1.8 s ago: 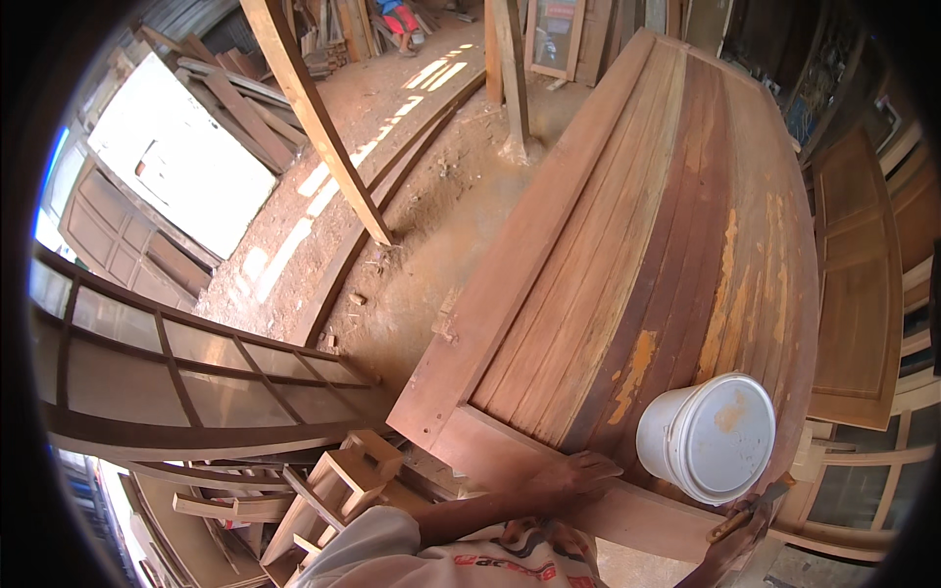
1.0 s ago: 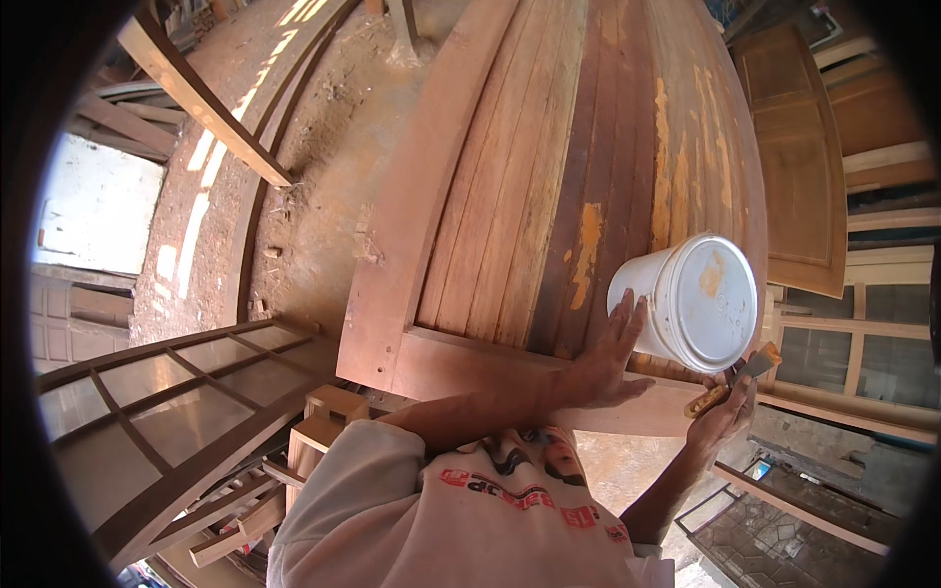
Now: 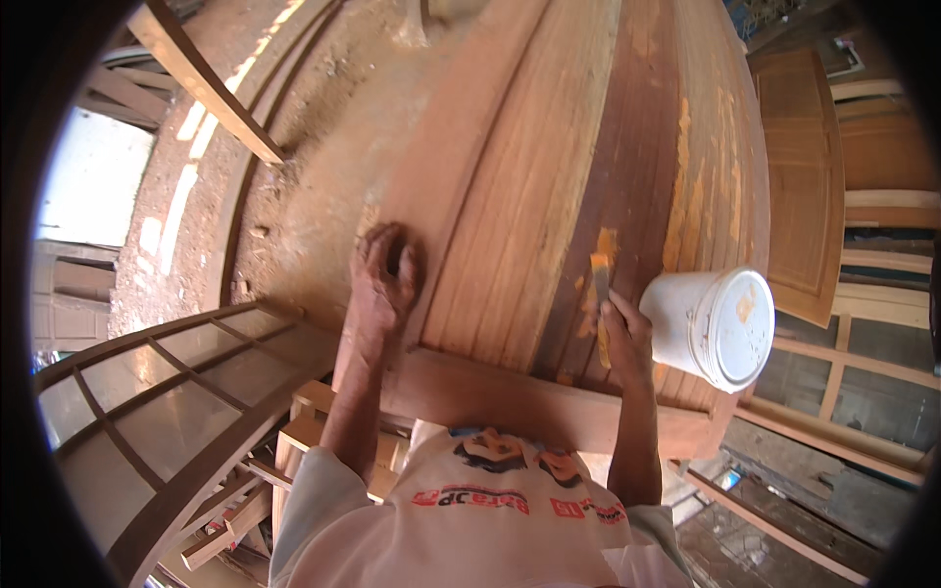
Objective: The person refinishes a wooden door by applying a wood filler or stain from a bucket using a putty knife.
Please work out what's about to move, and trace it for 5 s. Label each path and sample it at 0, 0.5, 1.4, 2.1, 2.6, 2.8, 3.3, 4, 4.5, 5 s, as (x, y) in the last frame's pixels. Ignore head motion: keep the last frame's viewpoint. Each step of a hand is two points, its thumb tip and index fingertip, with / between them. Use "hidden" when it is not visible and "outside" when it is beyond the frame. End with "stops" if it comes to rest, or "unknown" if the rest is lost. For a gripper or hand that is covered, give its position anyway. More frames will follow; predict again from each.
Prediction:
putty knife: (603, 303) (674, 438) (569, 497) (668, 479) (614, 363) (600, 282) (601, 228) (589, 235) (585, 236) (586, 251)
left hand: (408, 250)/(398, 229) (427, 242)/(395, 204) (402, 207)/(384, 180) (394, 213)/(382, 191) (418, 178)/(392, 152) (433, 177)/(400, 159) (434, 177)/(402, 167) stops
right hand: (606, 305)/(594, 296) (668, 432)/(684, 413) (565, 498)/(574, 487) (670, 487)/(669, 479) (615, 369)/(607, 355) (607, 291)/(600, 274) (606, 235)/(600, 221) (597, 253)/(594, 235) (583, 254)/(585, 234) (588, 259)/(588, 241)

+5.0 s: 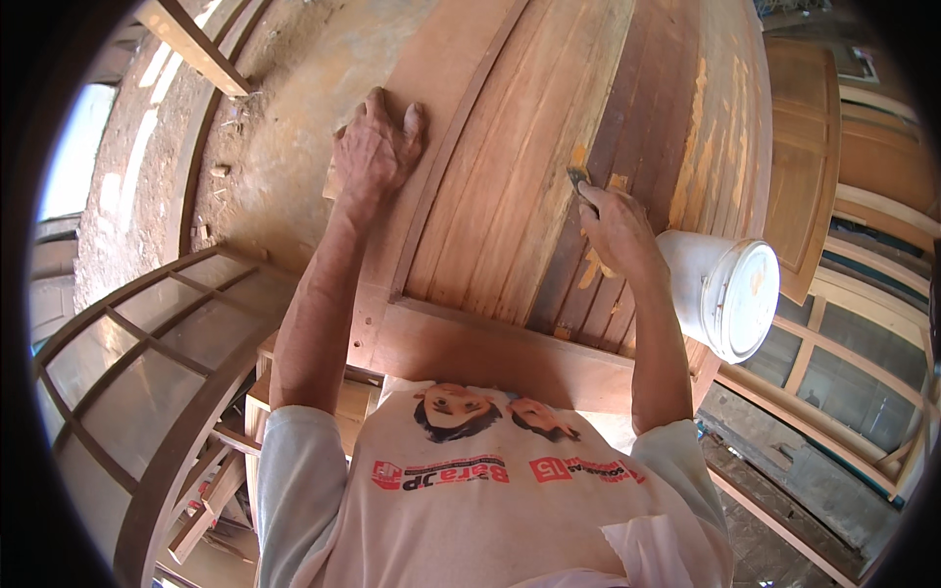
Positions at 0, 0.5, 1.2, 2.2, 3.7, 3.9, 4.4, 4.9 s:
putty knife: (585, 194) (578, 218) (592, 245) (759, 323) hidden hidden (707, 300) (755, 310)
white plastic bucket lid: (751, 300) (751, 300) (751, 300) (739, 285) (746, 239) (744, 237) stops
left hand: (417, 105)/(379, 99) (416, 106)/(377, 97) (417, 105)/(376, 94) (703, 342)/(739, 293) (710, 288)/(713, 278) (708, 285)/(713, 276) (700, 282)/(700, 275) (709, 285)/(704, 274)
right hand: (588, 204)/(588, 184) (575, 224)/(580, 200) (595, 262)/(594, 234) (750, 325)/(737, 326) (703, 297)/(693, 293) (705, 300)/(698, 300) (720, 305)/(717, 304) (758, 322)/(758, 322)

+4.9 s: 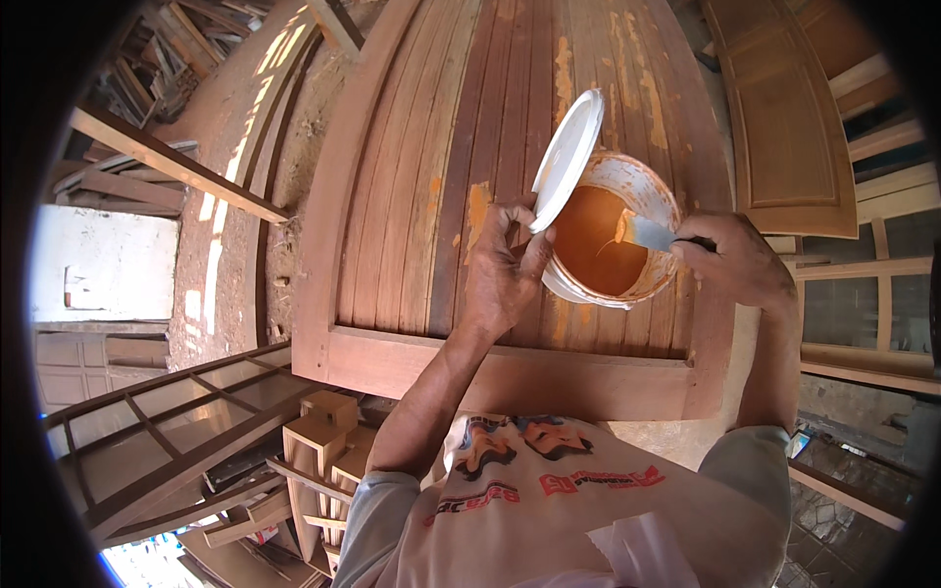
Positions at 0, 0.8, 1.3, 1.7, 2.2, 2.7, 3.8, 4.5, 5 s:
putty knife: (669, 237) (717, 315) (678, 387) (558, 345) (459, 228) (450, 222) (445, 211) (448, 236) (457, 230)
white plastic bucket lid: (568, 160) (596, 167) (647, 219) (599, 211) stops
left hand: (551, 234)/(535, 225) (585, 235)/(570, 223) (666, 306)/(682, 288) (428, 241)/(425, 221) (321, 261)/(310, 255) (322, 261)/(312, 255) unknown
right hand: (678, 249)/(688, 251) (722, 324)/(723, 333) (681, 394)/(678, 395) (561, 345)/(554, 344) (469, 232)/(458, 221) (467, 231)/(453, 218) (461, 217)/(447, 209) (464, 244)/(448, 234) (469, 236)/(457, 222)

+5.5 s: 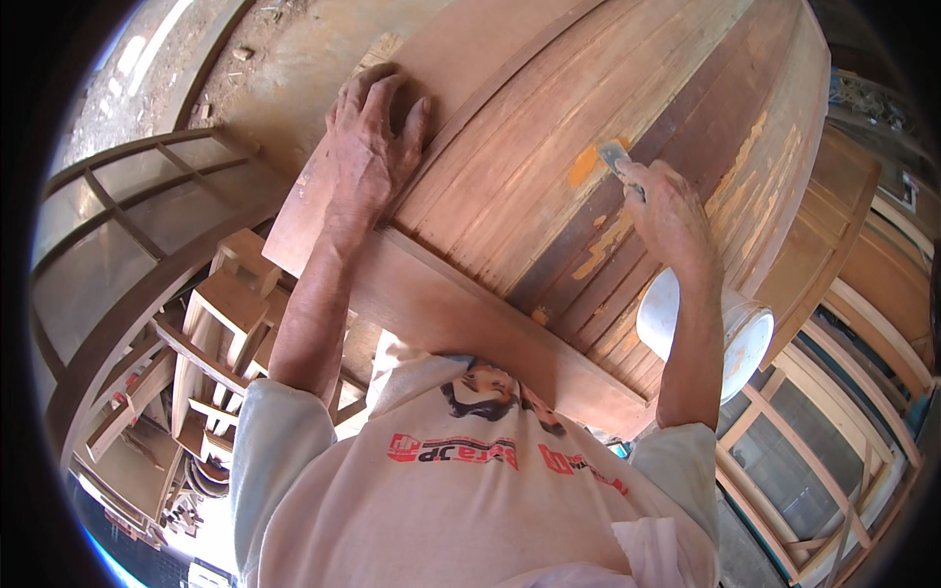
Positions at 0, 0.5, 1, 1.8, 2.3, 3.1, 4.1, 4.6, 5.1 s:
putty knife: (622, 166) (605, 176) (580, 243) (601, 261) (600, 258) (511, 264) (529, 225) (593, 237) (583, 270)
left hand: (424, 102)/(406, 73) (426, 102)/(409, 74) (424, 97)/(409, 73) (328, 188)/(295, 167) (316, 189)/(286, 174) stops
right hand: (634, 191)/(629, 165) (624, 191)/(615, 181) (599, 267)/(589, 231) (618, 280)/(606, 248) (613, 269)/(600, 243) (521, 248)/(547, 243) (541, 218)/(567, 205) (607, 240)/(601, 213) (597, 282)/(588, 250)

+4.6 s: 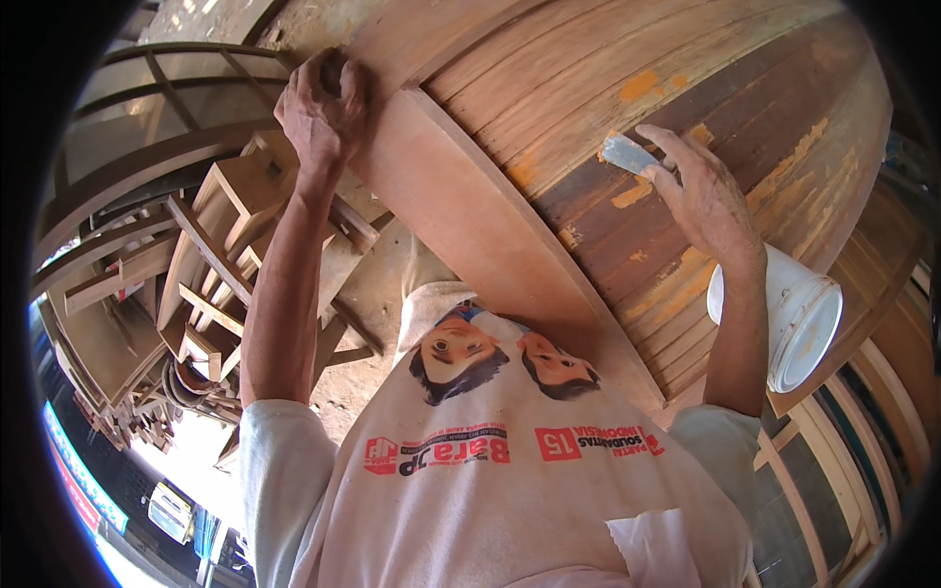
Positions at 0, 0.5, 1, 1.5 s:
putty knife: (641, 160) (625, 193) (587, 187) (586, 169)
right hand: (657, 163)/(652, 138) (639, 209)/(633, 174) (598, 209)/(598, 175) (595, 195)/(595, 162)

